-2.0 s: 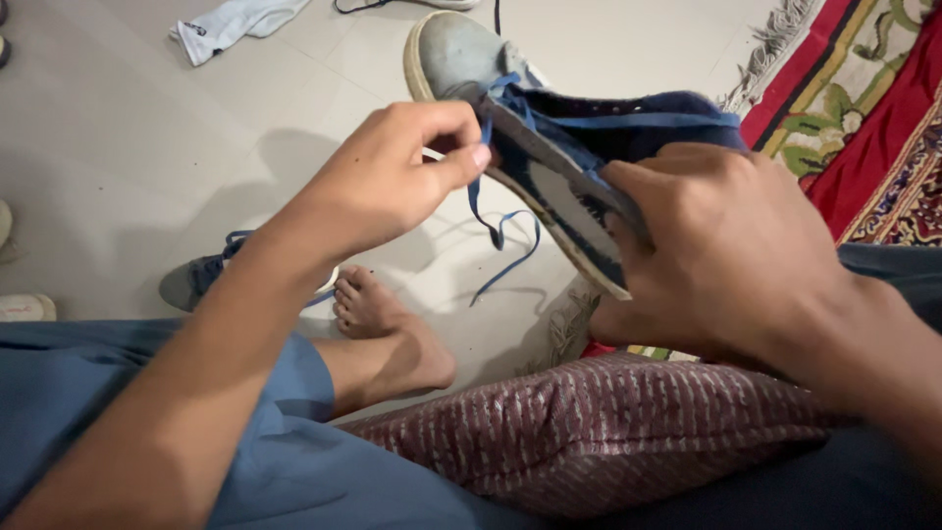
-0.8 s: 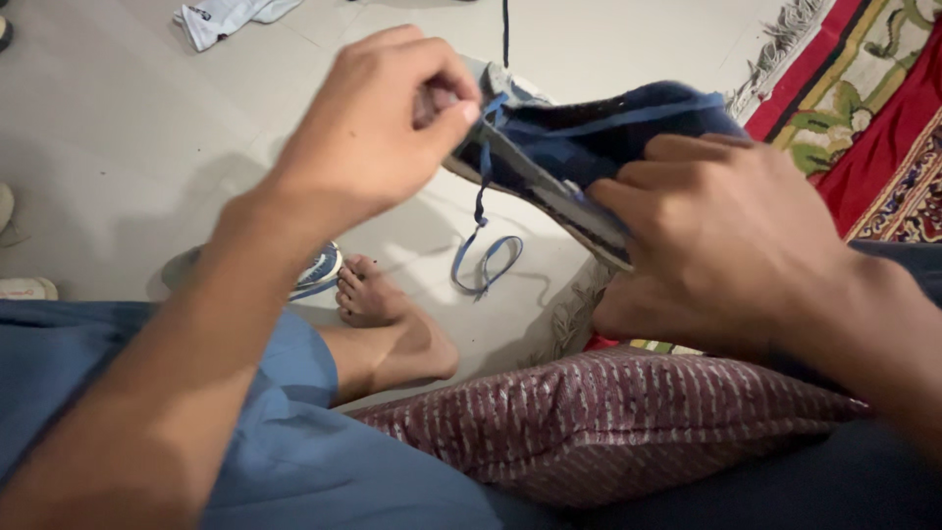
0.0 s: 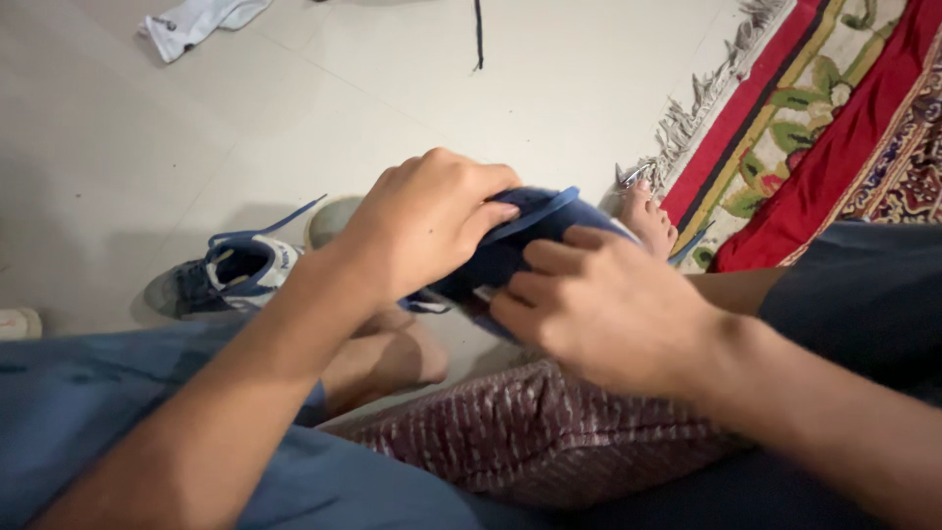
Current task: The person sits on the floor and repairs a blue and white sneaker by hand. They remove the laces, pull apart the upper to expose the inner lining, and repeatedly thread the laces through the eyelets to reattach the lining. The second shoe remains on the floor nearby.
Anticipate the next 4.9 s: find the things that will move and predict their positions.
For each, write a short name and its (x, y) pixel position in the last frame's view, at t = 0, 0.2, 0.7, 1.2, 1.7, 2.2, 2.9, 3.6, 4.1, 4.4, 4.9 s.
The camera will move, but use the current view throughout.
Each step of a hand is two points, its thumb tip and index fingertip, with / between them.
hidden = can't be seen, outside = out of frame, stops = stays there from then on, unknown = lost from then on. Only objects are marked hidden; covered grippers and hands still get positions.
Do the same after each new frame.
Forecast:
blue and white high-top sneaker: (493, 258) (501, 249) (512, 244) (510, 227) (512, 221) (514, 221) (514, 195) (564, 180) (573, 164) (578, 161) (568, 165)
blue shoelace: (530, 218) (530, 207) (509, 205) (501, 185) (497, 188) (449, 261) (467, 274) (556, 266) (574, 234) (567, 248) (551, 240)
left hand: (513, 210)/(514, 195) (506, 197)/(516, 185) (490, 188)/(497, 176) (487, 181)/(486, 175) (485, 181)/(483, 167) (486, 182)/(480, 169) (471, 139)/(465, 141) (521, 96)/(521, 110) (500, 181)/(490, 172) (507, 199)/(490, 196) (500, 178)/(490, 190)
right hand: (546, 319)/(523, 306) (549, 319)/(538, 304) (674, 102)/(676, 108) (658, 227)/(676, 236) (661, 249)/(691, 262) (708, 275)/(711, 284) outside/(711, 10) outside/(694, 15) outside (710, 37)/(732, 24) (731, 6)/(749, 9)

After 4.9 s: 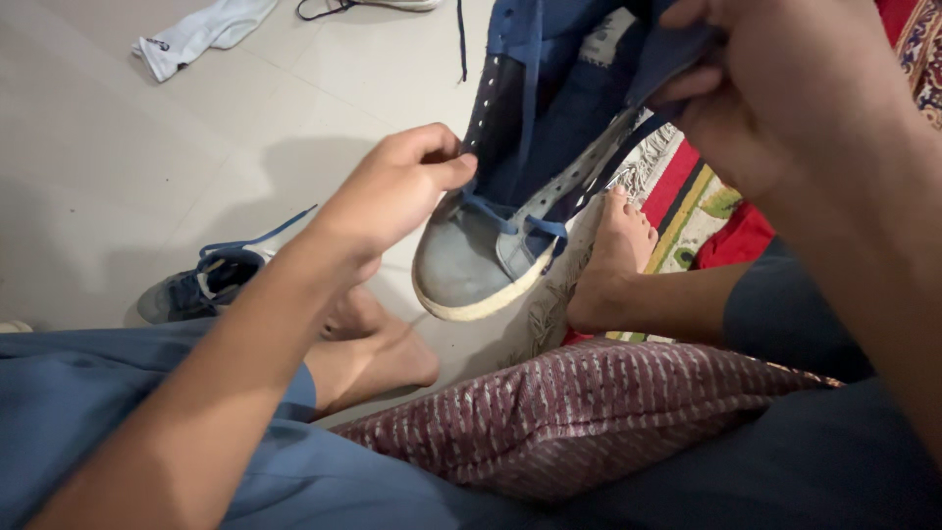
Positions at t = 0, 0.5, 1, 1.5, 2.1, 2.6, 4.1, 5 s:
blue and white high-top sneaker: (545, 147) (568, 128) (568, 129) (552, 168) (537, 170) (535, 185) (557, 134) (562, 151)
blue shoelace: (530, 222) (542, 188) (552, 160) (538, 172) (522, 159) (520, 161) (528, 157) (532, 199)
left hand: (479, 164)/(471, 178) (489, 166)/(488, 135) (466, 135)/(471, 153) (481, 152)/(495, 168) (474, 140)/(492, 159) (489, 151)/(500, 166) (473, 134)/(466, 149) (492, 172)/(488, 167)

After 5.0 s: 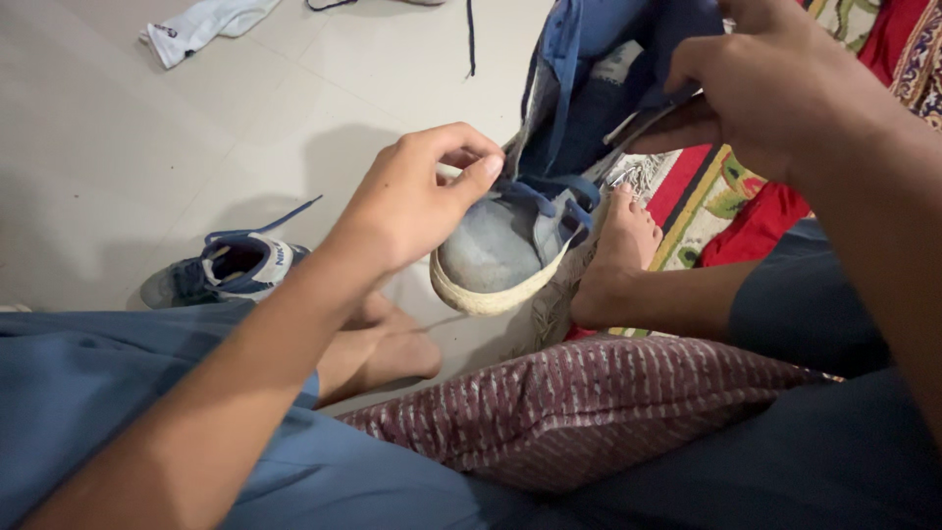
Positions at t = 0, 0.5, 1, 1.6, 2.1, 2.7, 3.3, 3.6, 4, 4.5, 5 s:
blue and white high-top sneaker: (567, 147) (561, 134) (571, 125) (511, 169) (527, 180) (547, 190) (549, 206) (537, 193) (513, 180) (503, 155) (489, 173)
blue shoelace: (537, 194) (496, 149) (453, 129) (483, 234) (501, 243) (478, 269) (467, 282) (460, 279) (458, 266) (447, 245) (454, 238)
left hand: (498, 167)/(494, 162) (407, 106)/(394, 112) (88, 18)/(60, 17) (467, 109)/(439, 141) (468, 120)/(444, 154) (481, 124)/(468, 153) (487, 139)/(465, 171) (473, 131)/(458, 167) (455, 119)/(436, 155) (429, 106)/(429, 141) (424, 119)/(406, 155)
right hand: (676, 64)/(661, 20) (680, 64)/(664, 72) (668, 58)/(672, 71) (607, 104)/(602, 3) (618, 97)/(556, 123) (580, 132)/(517, 156) (593, 127)/(538, 143) (590, 120)/(539, 134) (578, 130)/(541, 144) (646, 69)/(590, 64) (618, 97)/(604, 94)

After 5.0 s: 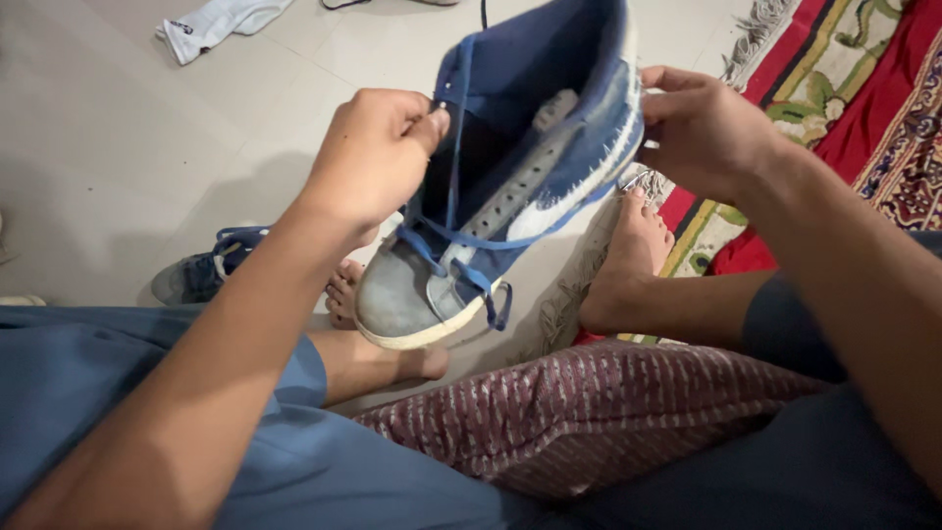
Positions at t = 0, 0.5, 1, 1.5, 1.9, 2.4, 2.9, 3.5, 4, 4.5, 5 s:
blue and white high-top sneaker: (508, 177) (481, 156) (502, 173) (500, 179) (517, 178) (545, 151) (577, 164) (554, 150) (549, 159) (574, 136) (546, 152)
blue shoelace: (471, 241) (472, 200) (478, 226) (524, 204) (508, 217) (522, 181) (434, 202) (483, 183) (490, 177) (398, 158) (489, 185)
left hand: (444, 121)/(424, 157) (424, 85)/(406, 131) (455, 116)/(434, 152) (456, 121)/(446, 155) (469, 123)/(465, 153) (482, 183)/(468, 179) (319, 210)/(308, 205) (448, 178)/(451, 156) (454, 184)/(445, 173) (197, 178)/(196, 173) (461, 177)/(462, 159)
right hand: (642, 101)/(627, 97) (623, 91)/(594, 106) (643, 83)/(620, 108) (612, 51)/(594, 47) (584, 100)/(600, 84) (653, 53)/(630, 59) (656, 94)/(647, 91) (658, 67)/(641, 57) (662, 65)/(637, 68) (693, 52)/(671, 32) (669, 52)/(643, 33)

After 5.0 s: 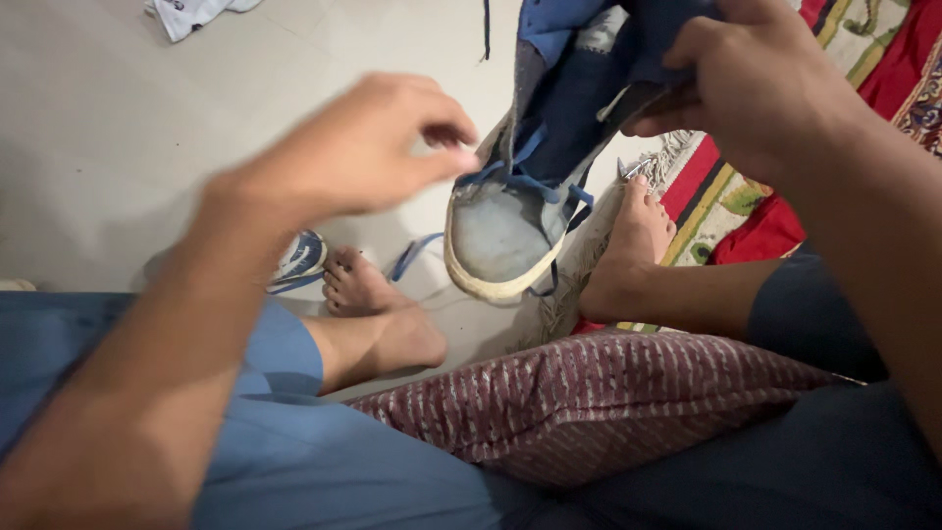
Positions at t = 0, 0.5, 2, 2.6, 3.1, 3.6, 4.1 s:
blue and white high-top sneaker: (552, 140) (569, 133) (557, 124) (545, 121) (492, 121) (462, 134) (461, 141)
blue shoelace: (493, 174) (467, 165) (500, 145) (500, 155) (496, 155) (481, 149) (480, 168)
left hand: (468, 163)/(467, 146) (417, 178)/(409, 168) (431, 93)/(431, 80) (520, 41)/(487, 40) (456, 45)/(437, 50) (411, 55)/(394, 81) (408, 82)/(388, 92)
right hand: (680, 37)/(653, 18) (694, 38)/(675, 23) (684, 29)/(665, 48) outside/(639, 25) (655, 3)/(605, 40) (548, 203)/(548, 205) (492, 282)/(474, 273)

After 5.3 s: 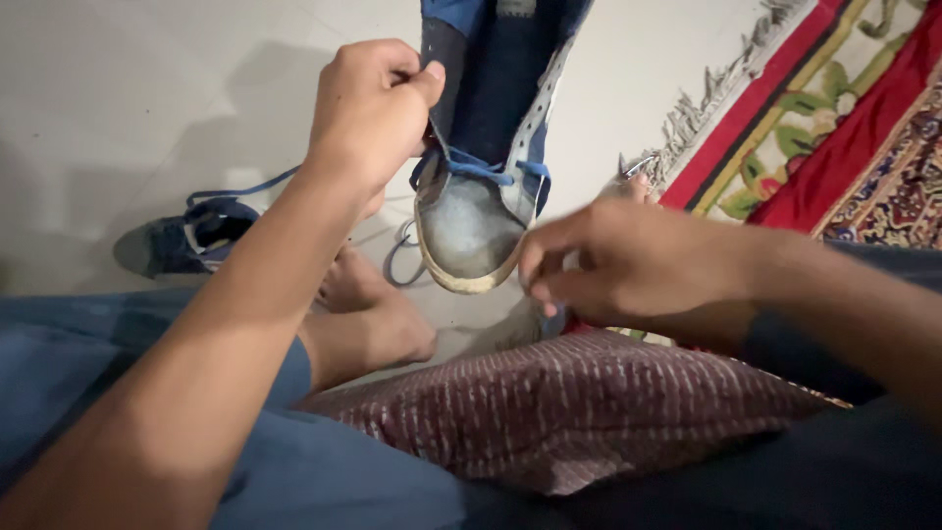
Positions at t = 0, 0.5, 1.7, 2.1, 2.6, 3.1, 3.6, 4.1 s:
blue and white high-top sneaker: (486, 132) (524, 155) (557, 155) (566, 133) (569, 134) (573, 131) (575, 162) (585, 170)
blue shoelace: (486, 169) (519, 198) (579, 186) (602, 162) (593, 145) (596, 158) (599, 169) (562, 157)
left hand: (438, 69)/(430, 97) (489, 80)/(470, 113) (497, 116)/(496, 115) (491, 142)/(515, 103) (499, 92)/(512, 81) (499, 85)/(511, 78) (517, 110)/(526, 107) (527, 131)/(540, 127)
right hand: (548, 294)/(533, 296) (575, 127)/(578, 100) (615, 72)/(627, 58) (652, 23)/(657, 23) (651, 17)/(650, 51) unknown

